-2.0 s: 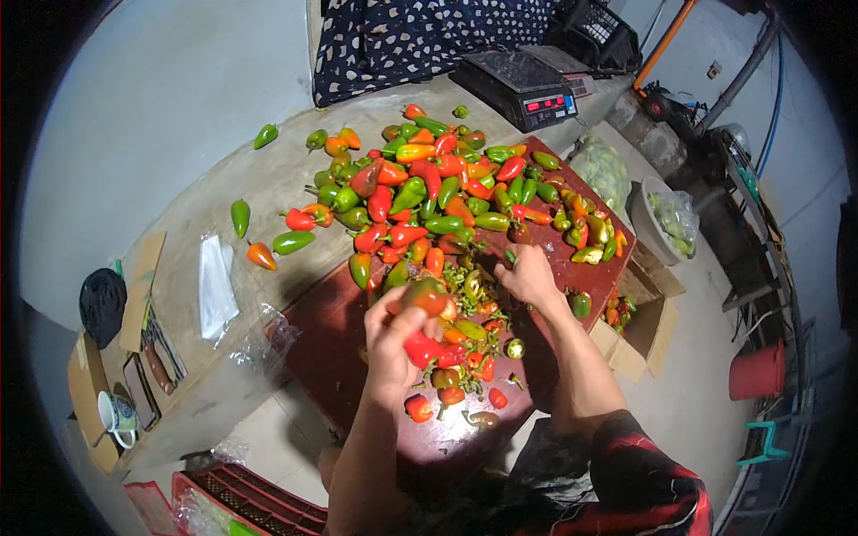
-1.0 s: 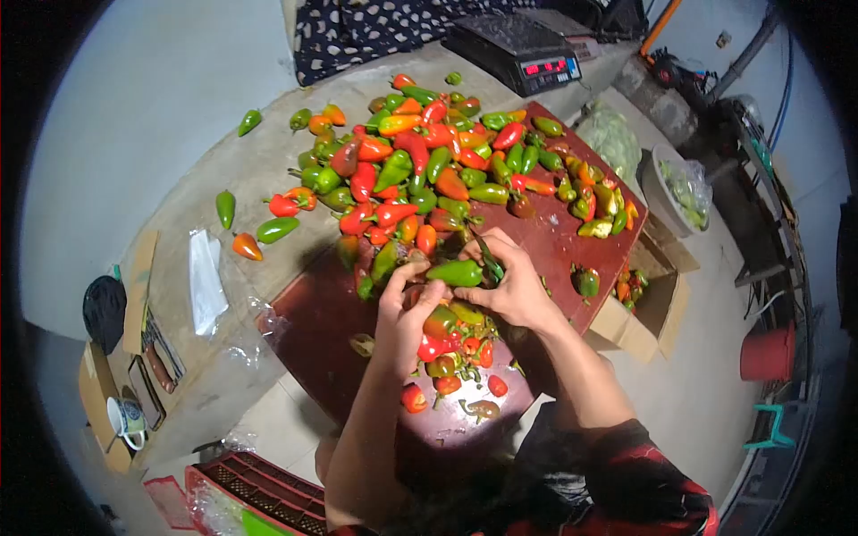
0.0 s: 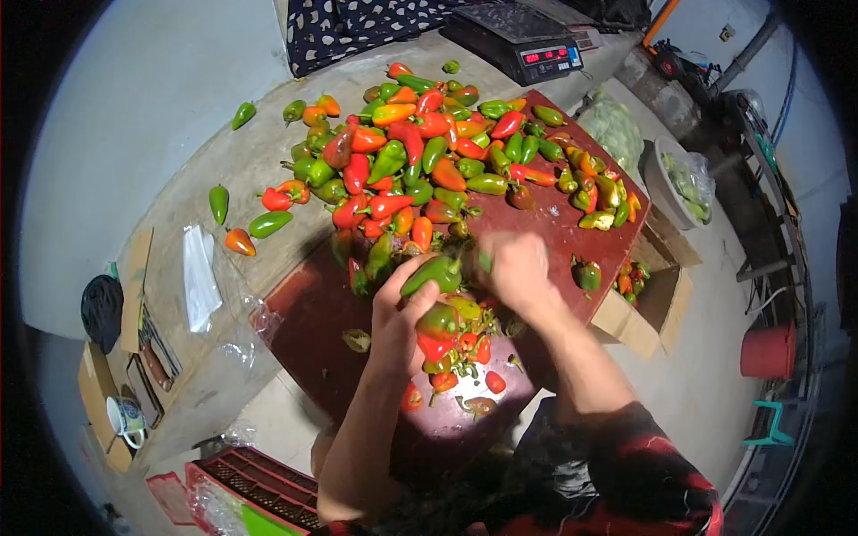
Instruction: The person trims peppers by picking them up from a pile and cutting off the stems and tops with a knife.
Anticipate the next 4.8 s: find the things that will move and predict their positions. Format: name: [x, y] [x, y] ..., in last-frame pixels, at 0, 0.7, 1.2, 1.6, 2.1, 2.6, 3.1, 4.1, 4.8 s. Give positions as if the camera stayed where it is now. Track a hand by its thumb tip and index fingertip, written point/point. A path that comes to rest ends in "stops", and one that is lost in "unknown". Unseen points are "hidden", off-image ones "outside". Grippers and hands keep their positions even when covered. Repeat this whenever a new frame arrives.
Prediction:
green-handled knife: [480, 261] [454, 292] [518, 291] [569, 289] [545, 234] [526, 198] [523, 213] [455, 286] [504, 186]
plump green-red pepper: [437, 320] [431, 305] [433, 308] [563, 218] hidden hidden hidden hidden hidden
short red pepper: [434, 346] [434, 340] [439, 342] [539, 244] hidden hidden hidden hidden hidden
bright green pepper: [432, 276] [414, 275] [435, 282] [564, 195] hidden hidden hidden hidden hidden
small brownish-green pepper: [520, 197] [520, 197] [520, 197] [520, 197] [520, 197] [504, 207] [482, 222] [425, 278] [406, 279]
left hand: [433, 290]/[437, 258] [419, 277]/[418, 258] [418, 276]/[420, 259] [411, 274]/[417, 256] [411, 274]/[414, 255] [409, 274]/[409, 263] [429, 279]/[422, 261] [442, 302]/[419, 267] [417, 285]/[403, 255]
right hand: [486, 261]/[493, 257] [421, 333]/[426, 249] [428, 329]/[433, 249] [539, 238]/[561, 184] [682, 265]/[704, 262] [519, 216]/[525, 196] [483, 243]/[489, 216] [452, 286]/[463, 280] [505, 203]/[505, 173]

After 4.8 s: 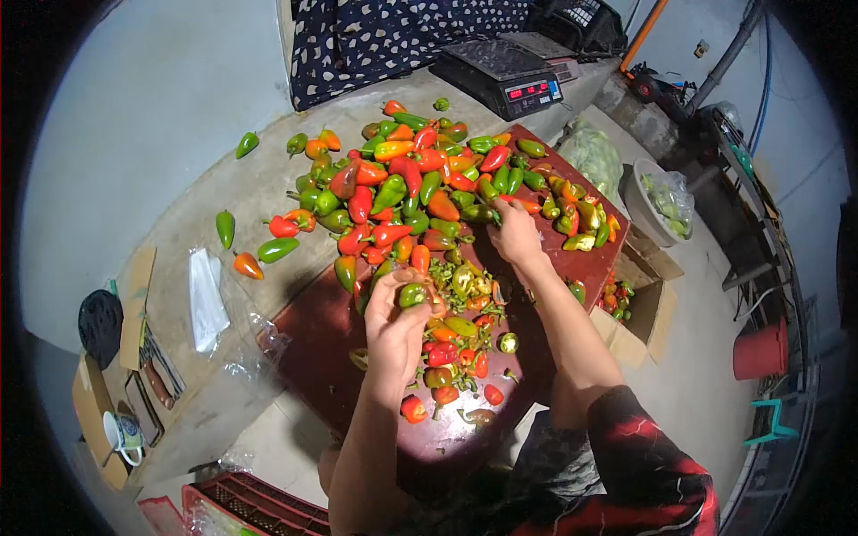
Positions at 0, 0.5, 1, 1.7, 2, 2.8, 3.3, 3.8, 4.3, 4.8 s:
green-handled knife: [493, 214] [488, 221] [513, 235] [468, 288] [469, 293] [473, 290] [535, 232] [509, 198] [524, 230] [492, 266]
small brownish-green pepper: [413, 296] [419, 330] [417, 324] [414, 315] [412, 317] [417, 317] [404, 325] [390, 333] [427, 349] [424, 339]
large olive-green pepper: [479, 213] [474, 220] [474, 243] [437, 291] [438, 290] [443, 294] [446, 302] [373, 315] [433, 329] [407, 324]
tapered red pepper: [506, 203] [506, 203] [506, 203] [506, 203] [506, 203] [506, 203] [506, 203] [498, 202] [478, 235] [414, 280]
left hand: [425, 300]/[411, 274] [422, 292]/[425, 288] [425, 290]/[410, 272] [443, 303]/[434, 283] [442, 305]/[433, 284] [446, 310]/[441, 288] [442, 317]/[437, 290] [353, 285]/[367, 294] [432, 297]/[426, 271] [401, 285]/[416, 270]
right hand: [495, 229]/[494, 202] [491, 234]/[489, 210] [486, 251]/[484, 246] [464, 293]/[476, 286] [463, 296]/[476, 289] [472, 290]/[482, 288] [521, 239]/[528, 233] [503, 217]/[510, 197] [491, 253]/[500, 229] [469, 279]/[482, 268]

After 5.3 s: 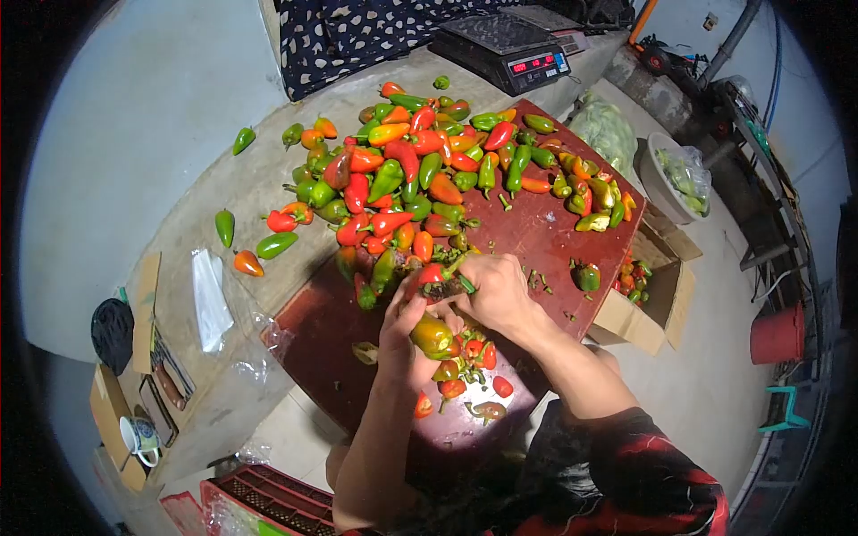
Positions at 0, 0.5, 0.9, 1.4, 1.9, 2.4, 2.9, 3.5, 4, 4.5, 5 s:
green-handled knife: [461, 284] [470, 267] [485, 259] [439, 307] [601, 258] [688, 226] hidden hidden hidden [477, 256] [434, 278]
large olive-green pepper: [430, 336] [437, 340] [415, 333] [423, 316] [508, 249] hidden hidden hidden hidden hidden hidden
glossy red pepper: [499, 135] [499, 135] [499, 135] [499, 135] [499, 135] [499, 135] [498, 136] [499, 159] [500, 182] [452, 264] [448, 280]
slim olive-green pepper: [487, 172] [487, 172] [487, 172] [487, 172] [487, 172] [487, 172] [487, 172] [486, 179] [486, 187] [416, 286] [413, 281]
left hand: [420, 296]/[433, 267] [425, 302]/[438, 272] [391, 283]/[417, 267] [397, 290]/[419, 275] [389, 284]/[412, 262] [383, 280]/[400, 259] [412, 290]/[421, 278] [427, 291]/[436, 281] [435, 291]/[441, 282] [422, 282]/[421, 277] [416, 288]/[403, 264]
right hand: [454, 288]/[466, 282] [462, 270]/[471, 265] [449, 281]/[457, 260] [423, 336]/[418, 281] [496, 268]/[507, 221] [673, 228]/[686, 209] [486, 149]/[506, 123] [482, 193]/[485, 140] [485, 206]/[500, 156] [438, 303]/[445, 237] [445, 302]/[430, 260]

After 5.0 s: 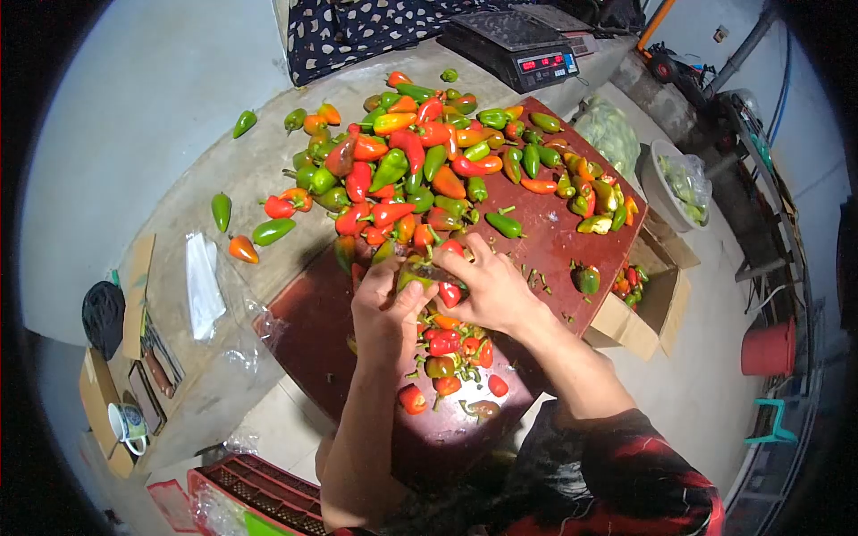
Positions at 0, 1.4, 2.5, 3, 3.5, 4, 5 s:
green-handled knife: [436, 272] [467, 276] hidden [517, 220] [507, 226] [490, 255] [490, 255]
glossy red pepper: [450, 275] [442, 283] [433, 301] [393, 288] [423, 310] [422, 308] [434, 329]
slim olive-green pepper: [414, 275] [408, 322] [407, 314] [395, 324] [419, 342] hidden hidden
slim green pepper: [504, 224] [504, 224] [504, 224] [505, 222] [477, 238] [445, 285] [462, 305]
left hand: [417, 282]/[405, 256] [407, 274]/[412, 277] [442, 314]/[433, 294] [383, 280]/[388, 259] [424, 271]/[424, 281] [457, 299]/[452, 292] [471, 325]/[451, 311]
right hand: [445, 298]/[433, 254] [434, 315]/[439, 252] [474, 270]/[480, 263] [512, 234]/[519, 209] [487, 256]/[486, 230] [462, 298]/[460, 270] [496, 263]/[500, 257]

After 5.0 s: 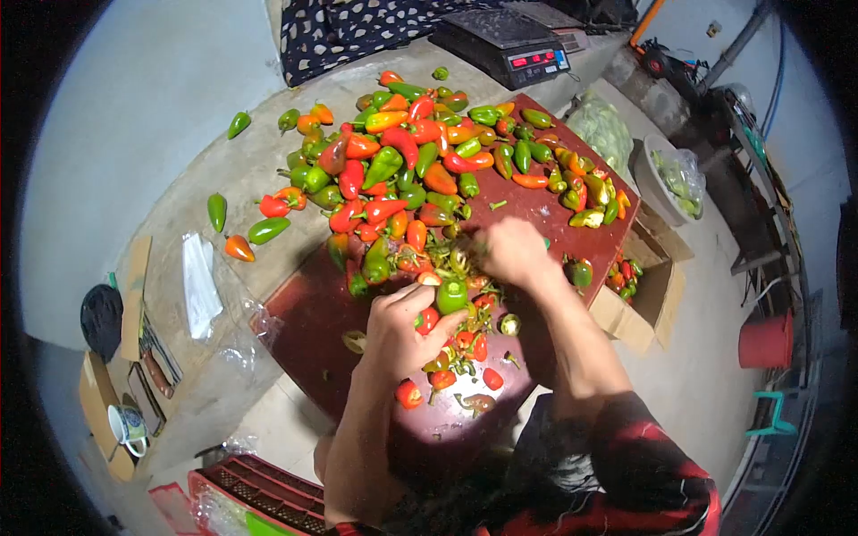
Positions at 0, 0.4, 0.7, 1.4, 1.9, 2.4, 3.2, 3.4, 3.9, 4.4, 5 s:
green-handled knife: [481, 248] [481, 248] [444, 281] [440, 282] [497, 286] [474, 208] [441, 115] [423, 116] [456, 163] [475, 246] [442, 282]
glossy red pepper: [426, 320] [408, 304] [424, 314] [424, 287] [466, 279] [654, 242] hidden hidden hidden hidden hidden
slim olive-green pepper: hidden hidden [412, 348] [422, 312] [464, 304] [643, 245] hidden hidden hidden hidden hidden
slim green pepper: [452, 295] [426, 276] [419, 273] [434, 260] [492, 258] hidden hidden hidden hidden hidden hidden
long red pepper: [401, 143] [401, 143] [401, 143] [401, 143] [401, 143] [401, 143] [401, 143] [403, 156] [425, 159] [388, 268] [403, 296]
plump red pepper: hidden hidden hidden hidden hidden hidden hidden hidden hidden [459, 257] [433, 278]
left hand: [463, 317]/[444, 304] [440, 291]/[429, 286] [424, 271]/[429, 274] [397, 254]/[423, 243] [418, 259]/[439, 250] [421, 267]/[429, 255] [425, 280]/[428, 267] [424, 279]/[427, 266] [428, 275]/[424, 263] [385, 262]/[377, 234] [380, 266]/[408, 270]
right hand: [488, 257]/[492, 251] [450, 283]/[448, 258] [428, 349]/[412, 251] [428, 331]/[424, 245] [476, 323]/[477, 240] [677, 262]/[705, 253] [416, 141]/[437, 105] [393, 152]/[410, 106] [422, 189]/[438, 148] [452, 279]/[455, 238] [438, 296]/[435, 260]

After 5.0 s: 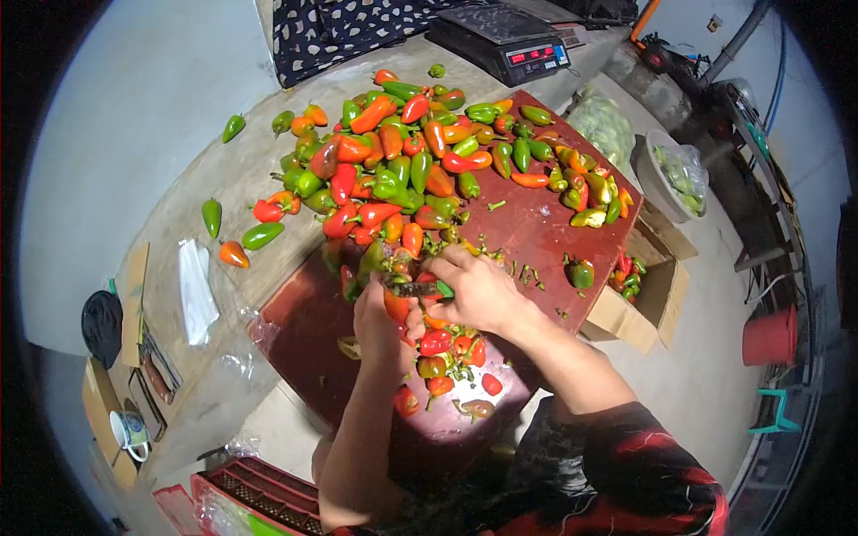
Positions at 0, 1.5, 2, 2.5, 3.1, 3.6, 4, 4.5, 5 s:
green-handled knife: [437, 288] [467, 255] [456, 281] [500, 224] [475, 263] [491, 246] [444, 289] [607, 284] [657, 250]
long red pepper: [397, 303] [430, 323] [434, 337] [429, 347] [411, 316] [398, 309] [418, 274] [602, 246] hidden
plump red pepper: [428, 284] [417, 271] [423, 282] [429, 292] [428, 280] [446, 264] [425, 297] [608, 214] hidden
left hand: [372, 273]/[401, 277] [434, 285]/[433, 267] [438, 297]/[438, 285] [438, 306]/[443, 295] [443, 294]/[431, 264] [377, 267]/[397, 256] [414, 278]/[419, 252] [387, 274]/[401, 246] [395, 274]/[407, 258]
right hand: [433, 302]/[430, 265] [445, 257]/[435, 244] [452, 286]/[464, 276] [487, 232]/[494, 227] [438, 302]/[432, 260] [471, 253]/[437, 241] [407, 321]/[422, 252] [604, 226]/[596, 191] [640, 244]/[648, 239]

